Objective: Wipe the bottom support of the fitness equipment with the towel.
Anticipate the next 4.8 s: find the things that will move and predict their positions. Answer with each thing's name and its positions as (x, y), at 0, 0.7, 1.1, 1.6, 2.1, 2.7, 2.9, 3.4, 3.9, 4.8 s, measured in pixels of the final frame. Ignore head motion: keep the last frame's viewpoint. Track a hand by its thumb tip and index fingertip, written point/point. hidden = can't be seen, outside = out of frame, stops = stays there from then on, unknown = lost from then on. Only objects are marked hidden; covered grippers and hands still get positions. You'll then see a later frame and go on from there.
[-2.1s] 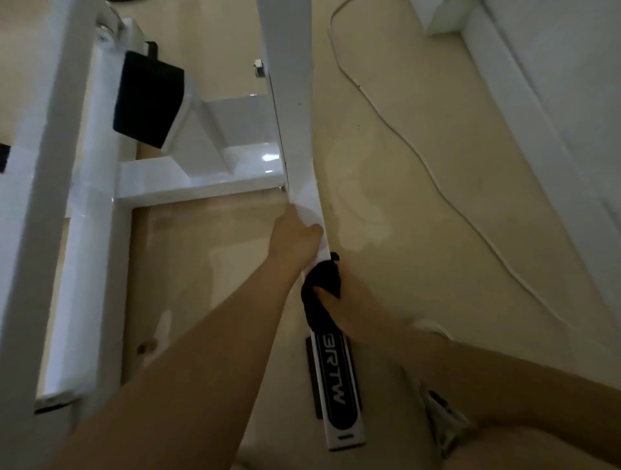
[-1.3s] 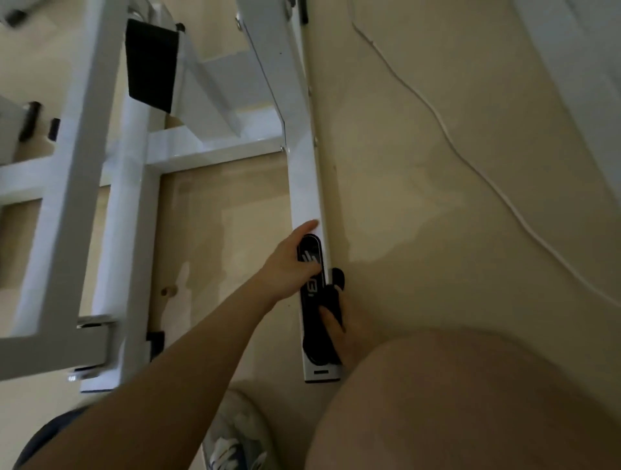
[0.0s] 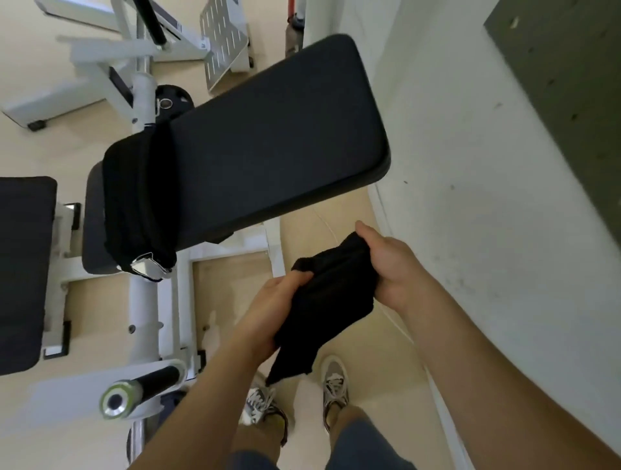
black towel: (325, 300) (406, 125) (395, 74) (335, 19) outside (222, 22) outside (225, 35) (246, 103) (271, 198)
left hand: (313, 274)/(326, 286) (382, 65)/(397, 99) (343, 27)/(349, 49) outside outside (211, 45)/(210, 45) (225, 18)/outside (258, 56)/(248, 61) (279, 113)/(270, 118) (291, 190)/(276, 196)
right hand: (352, 223)/(342, 245) (459, 96)/(430, 125) (421, 13)/(402, 22) outside outside (225, 2)/(224, 14) outside (208, 5)/(210, 8) (218, 90)/(226, 95) (255, 189)/(256, 193)

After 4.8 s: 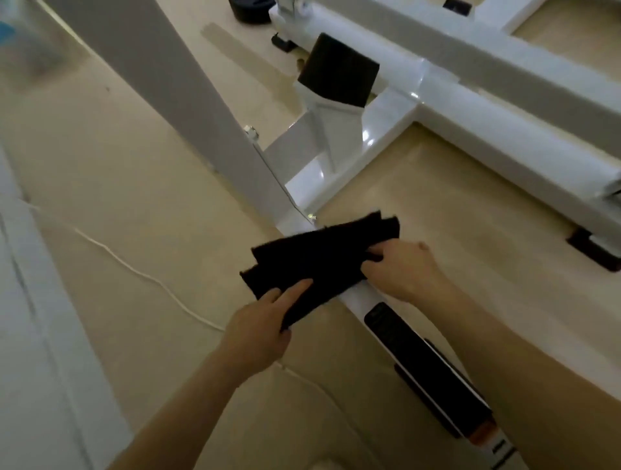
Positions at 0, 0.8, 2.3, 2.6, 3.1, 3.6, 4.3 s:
black towel: (318, 264) (325, 261) (387, 313) (460, 383) (473, 376) (465, 384) (347, 310)
left hand: (286, 321)/(308, 274) (308, 288)/(312, 268) (379, 298)/(372, 276) (444, 375)/(435, 348) (471, 382)/(465, 363) (458, 407)/(451, 377) (365, 329)/(364, 322)
right hand: (368, 259)/(368, 261) (333, 275)/(353, 247) (391, 298)/(363, 285) (450, 367)/(433, 351) (473, 394)/(461, 387) (468, 403)/(440, 378) (316, 304)/(303, 282)

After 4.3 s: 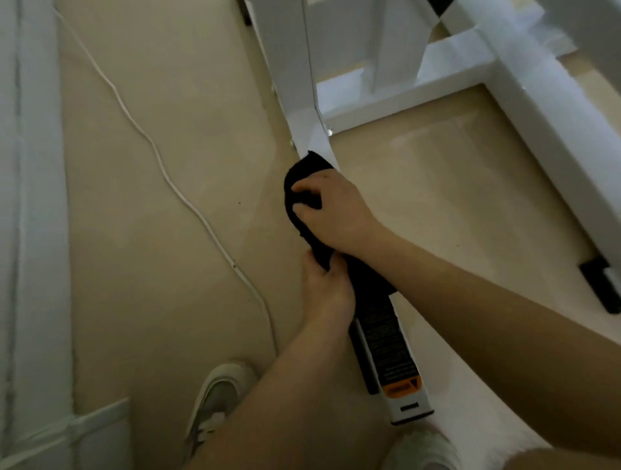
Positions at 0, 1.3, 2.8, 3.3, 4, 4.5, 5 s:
black towel: (322, 225) (334, 232) (314, 153) (312, 124) outside outside outside
left hand: (332, 250)/(334, 246) (358, 218)/(334, 209) (293, 142)/(294, 145) (300, 110)/(286, 120) outside outside outside
right hand: (294, 201)/(291, 178) (354, 232)/(351, 204) (343, 160)/(346, 173) (329, 120)/(327, 125) outside outside outside

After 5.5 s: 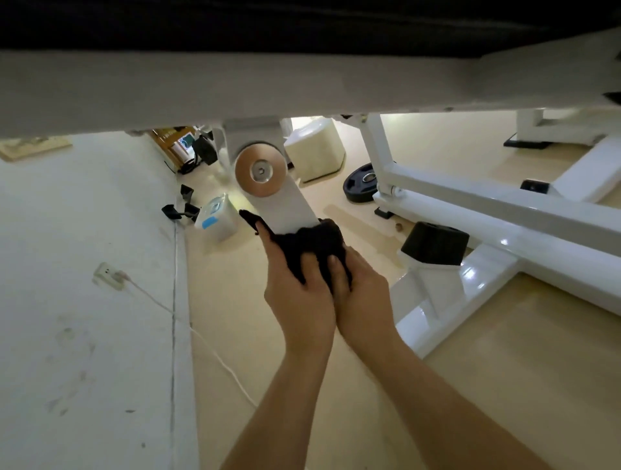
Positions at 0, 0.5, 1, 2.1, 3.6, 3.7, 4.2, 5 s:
black towel: (309, 247) (363, 317) (370, 287) (458, 324) (508, 259) (498, 264) (421, 336) (485, 425)
left hand: (300, 251)/(255, 214) (345, 323)/(320, 290) (382, 339)/(386, 306) (451, 321)/(447, 288) (464, 340)/(471, 308) (464, 335)/(467, 307) (406, 378)/(415, 367) (434, 390)/(453, 376)
right hand: (333, 255)/(322, 253) (390, 333)/(388, 349) (386, 296)/(382, 277) (456, 293)/(460, 289) (506, 278)/(507, 248) (487, 289)/(493, 259) (414, 341)/(425, 350) (466, 408)/(464, 414)

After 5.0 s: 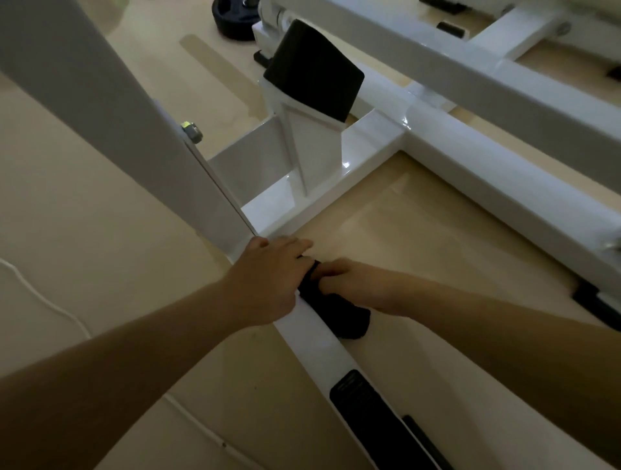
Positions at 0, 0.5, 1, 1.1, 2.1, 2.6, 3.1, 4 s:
black towel: (335, 308) (338, 324) outside outside (494, 272) (542, 282) (584, 228) (412, 134)
left hand: (288, 277)/(313, 260) (300, 281)/(304, 263) (399, 406)/(381, 397) (383, 412)/(374, 388) (431, 283)/(426, 276) (530, 317)/(531, 289) (540, 242)/(530, 199) (387, 226)/(390, 192)
right hand: (320, 293)/(316, 300) (311, 290)/(306, 311) (420, 451)/(407, 447) (409, 433)/(392, 432) (523, 302)/(503, 286) (579, 301)/(575, 284) outside/(619, 242) (406, 149)/(402, 118)

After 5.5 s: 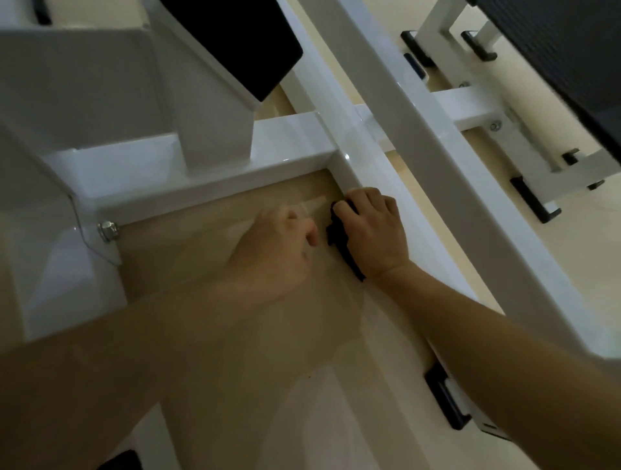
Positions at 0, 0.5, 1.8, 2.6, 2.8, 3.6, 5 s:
black towel: (342, 235) (329, 221) (374, 284) (462, 403) (535, 386) outside (470, 221)
left hand: (298, 240)/(317, 233) (265, 210)/(265, 201) (341, 349)/(360, 316) (445, 422)/(449, 380) (544, 398)/(525, 361) outside (463, 229)/(496, 178)
right hand: (342, 221)/(345, 214) (343, 207)/(344, 176) (404, 298)/(397, 290) (491, 442)/(487, 403) (530, 414)/(563, 391) outside (472, 278)/(488, 257)

